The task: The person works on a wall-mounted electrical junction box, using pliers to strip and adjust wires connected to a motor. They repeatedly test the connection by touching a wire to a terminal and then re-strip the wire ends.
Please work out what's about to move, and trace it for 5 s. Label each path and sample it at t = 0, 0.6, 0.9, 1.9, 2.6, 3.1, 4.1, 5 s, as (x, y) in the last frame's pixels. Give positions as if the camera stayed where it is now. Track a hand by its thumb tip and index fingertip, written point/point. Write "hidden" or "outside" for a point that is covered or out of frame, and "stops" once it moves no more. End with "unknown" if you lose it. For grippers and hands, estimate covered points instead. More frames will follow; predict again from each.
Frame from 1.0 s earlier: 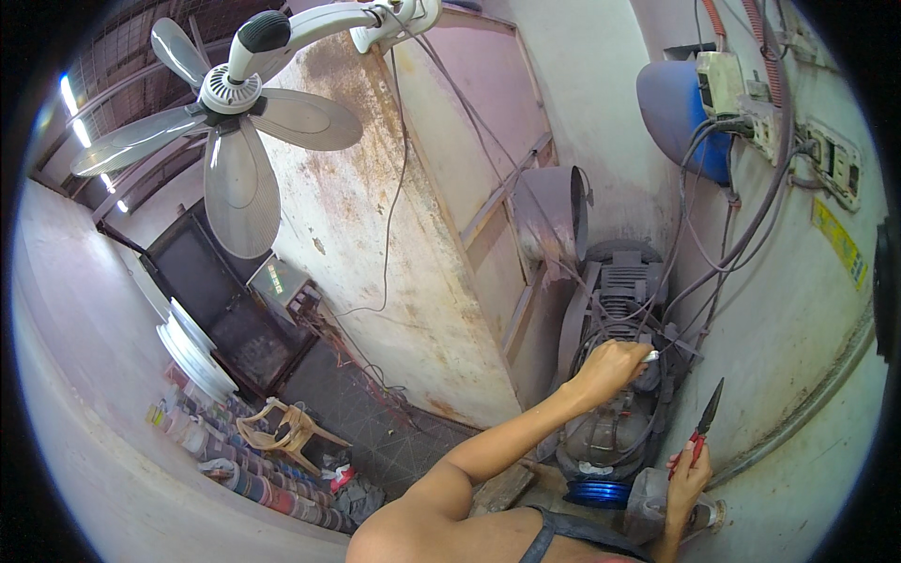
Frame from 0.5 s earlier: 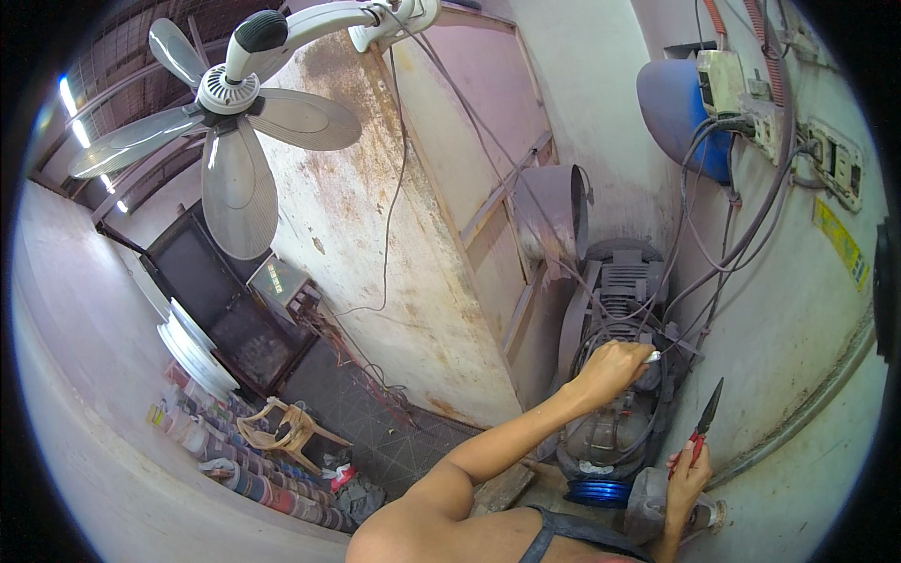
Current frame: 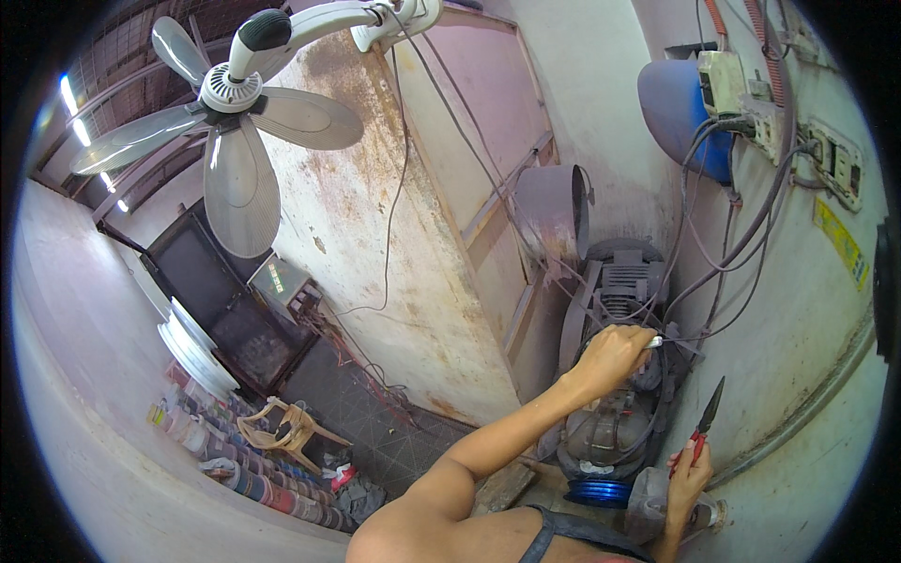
white inline cord switch: (655, 342) (651, 354) (653, 348) (654, 352) (651, 359) (650, 362) (659, 350) (651, 336)
left hand: (646, 352)/(653, 334) (643, 364)/(648, 348) (643, 358)/(649, 341) (639, 368)/(649, 342) (636, 369)/(647, 349) (637, 371)/(643, 353) (648, 363)/(657, 341) (660, 361)/(666, 307)

